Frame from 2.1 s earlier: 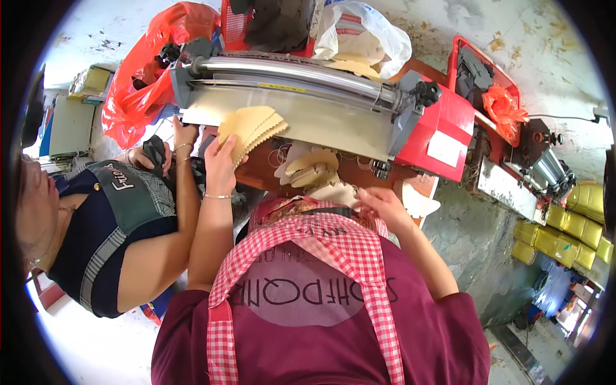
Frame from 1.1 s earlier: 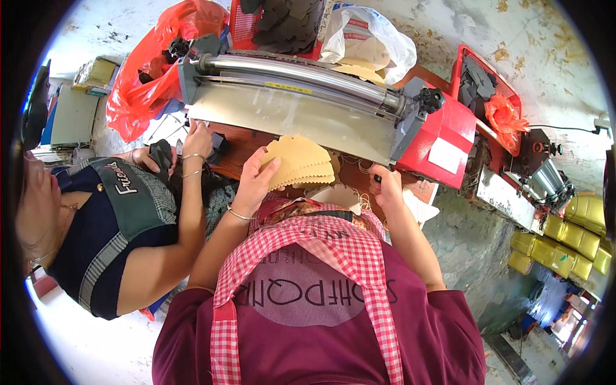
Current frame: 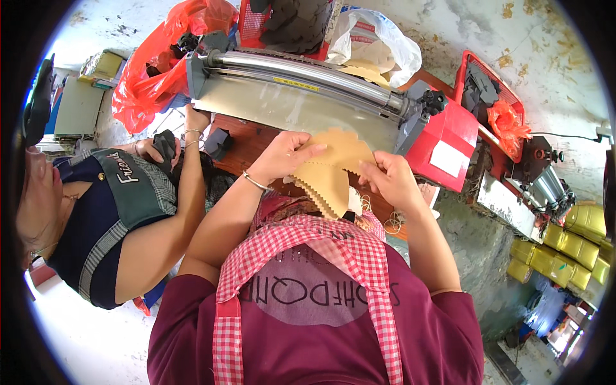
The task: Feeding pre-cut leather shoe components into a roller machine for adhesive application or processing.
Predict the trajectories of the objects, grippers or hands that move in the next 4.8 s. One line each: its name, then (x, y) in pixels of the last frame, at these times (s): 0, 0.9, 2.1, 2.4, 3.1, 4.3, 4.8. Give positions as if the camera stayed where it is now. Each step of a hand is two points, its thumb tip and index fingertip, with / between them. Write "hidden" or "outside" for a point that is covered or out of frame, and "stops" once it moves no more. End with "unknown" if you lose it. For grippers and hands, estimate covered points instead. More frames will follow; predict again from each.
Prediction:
stack of tan serrated leather pieces: (325, 178) (322, 156) (313, 152) (318, 159) (315, 152) (314, 172) (312, 163)
tan leather piece: (342, 149) (324, 133) (346, 108) hidden hidden hidden hidden
tan leather piece: hidden hidden hidden hidden hidden (323, 138) (362, 112)
left hand: (319, 154)/(320, 153) (303, 137)/(305, 135) (299, 132)/(299, 134) (303, 133)/(306, 136) (294, 131)/(294, 134) (307, 134)/(304, 138) (301, 146)/(302, 143)
right hand: (362, 163)/(362, 170) (354, 138)/(355, 149) (367, 115)/(360, 125) (357, 126)/(353, 135) (370, 120)/(362, 130) (343, 134)/(345, 146) (364, 117)/(353, 127)

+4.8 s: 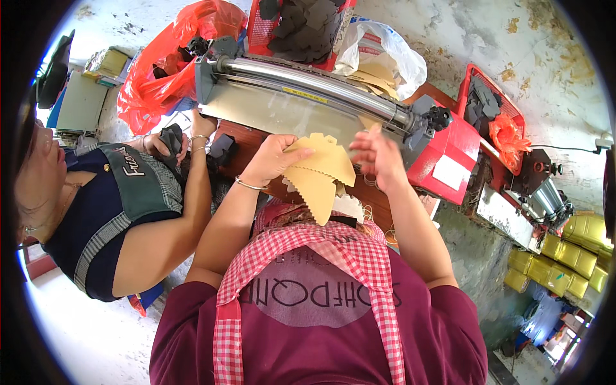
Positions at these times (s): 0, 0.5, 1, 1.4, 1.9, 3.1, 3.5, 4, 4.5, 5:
stack of tan serrated leather pieces: (319, 171) (323, 159) (323, 165) (311, 168) (321, 165) (320, 164) (317, 177) (320, 161) (310, 180) (319, 182)
tan leather piece: hidden hidden (328, 147) (345, 133) hidden hidden hidden hidden hidden hidden
left hand: (309, 154)/(309, 152) (304, 133)/(303, 131) (309, 131)/(303, 135) (296, 149)/(298, 147) (305, 145)/(306, 143) (303, 147)/(304, 145) (300, 138)/(289, 140) (304, 138)/(301, 136) (301, 151)/(302, 151) (306, 141)/(298, 144)
right hand: (372, 129)/(359, 137) (350, 147)/(346, 149) (354, 151)/(356, 156) (369, 146)/(364, 152) (367, 136)/(364, 143) (359, 145)/(357, 152) (344, 156)/(345, 156) (356, 144)/(351, 153) (362, 143)/(358, 157) (348, 152)/(349, 164)

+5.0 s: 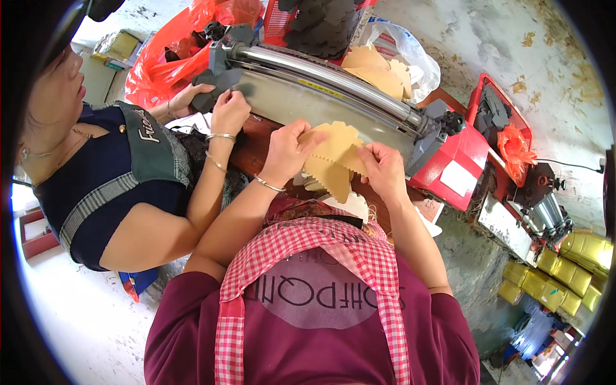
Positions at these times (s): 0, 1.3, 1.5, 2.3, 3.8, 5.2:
stack of tan serrated leather pieces: (329, 175) (323, 178) (330, 163) (320, 131) hidden hidden
second stack of tan leather pieces: (350, 205) (350, 205) (350, 205) (350, 205) (347, 174) (345, 167)
tan leather piece: hidden (335, 142) (366, 118) hidden hidden hidden
left hand: (319, 133)/(310, 135) (314, 143)/(305, 150) (314, 142)/(314, 143) (304, 126)/(304, 116) (328, 161)/(330, 146) (350, 184)/(346, 118)
right hand: (360, 148)/(360, 159) (360, 145)/(357, 158) (382, 130)/(377, 141) (352, 141)/(345, 145) (363, 182)/(354, 173) (355, 196)/(349, 158)

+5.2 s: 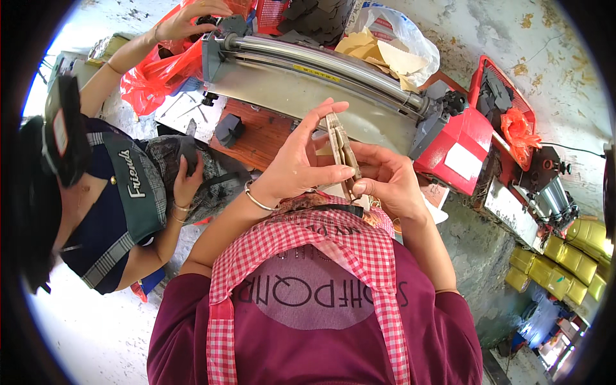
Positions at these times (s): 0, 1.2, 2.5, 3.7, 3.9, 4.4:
second stack of tan leather pieces: (343, 156) (335, 190) (374, 186) hidden hidden hidden
left hand: (349, 173)/(341, 104) (325, 194)/(329, 182) (358, 205)/(350, 171) (347, 56)/(340, 41) (350, 63)/(347, 51) (350, 43)/(352, 39)
right hand: (355, 186)/(348, 146) (350, 198)/(349, 184) (395, 193)/(398, 191) (414, 91)/(397, 61) (403, 93)/(390, 74) (413, 104)/(383, 62)

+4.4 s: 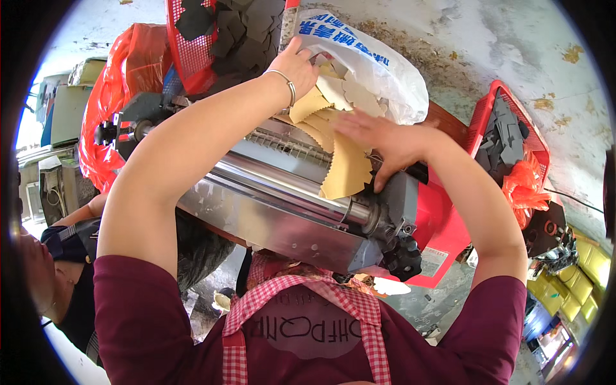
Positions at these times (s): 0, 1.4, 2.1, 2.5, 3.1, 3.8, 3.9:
white plastic bag with blue print: (364, 65) (421, 55) (563, 261) (504, 362) (445, 332) hidden hidden
left hand: (298, 79)/(303, 71) outside unknown
right hand: (379, 173)/(338, 115) (520, 113)/(524, 109) unknown

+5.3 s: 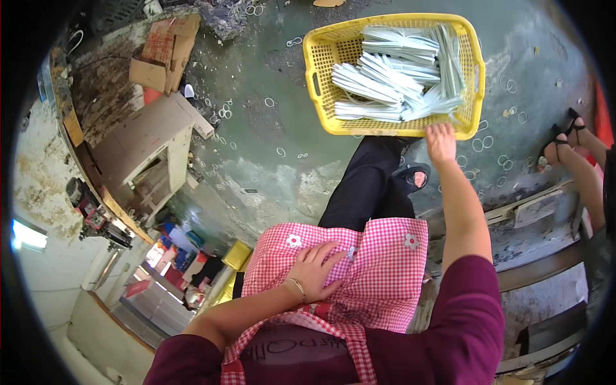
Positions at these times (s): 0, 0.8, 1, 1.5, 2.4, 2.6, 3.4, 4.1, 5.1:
second stack of tan leather pieces: outside outside outside outside outside outside outside outside (464, 372)
yellow plastic basket: (394, 76) (270, 146) (232, 257) outside hidden outside outside outside outside
left hand: (339, 283)/(343, 253) (311, 240)/(313, 228) (230, 248)/(242, 241) (93, 238)/(103, 199) unknown
right hand: (433, 138)/(432, 128) (311, 112)/(333, 115) (314, 222)/(341, 208) unknown

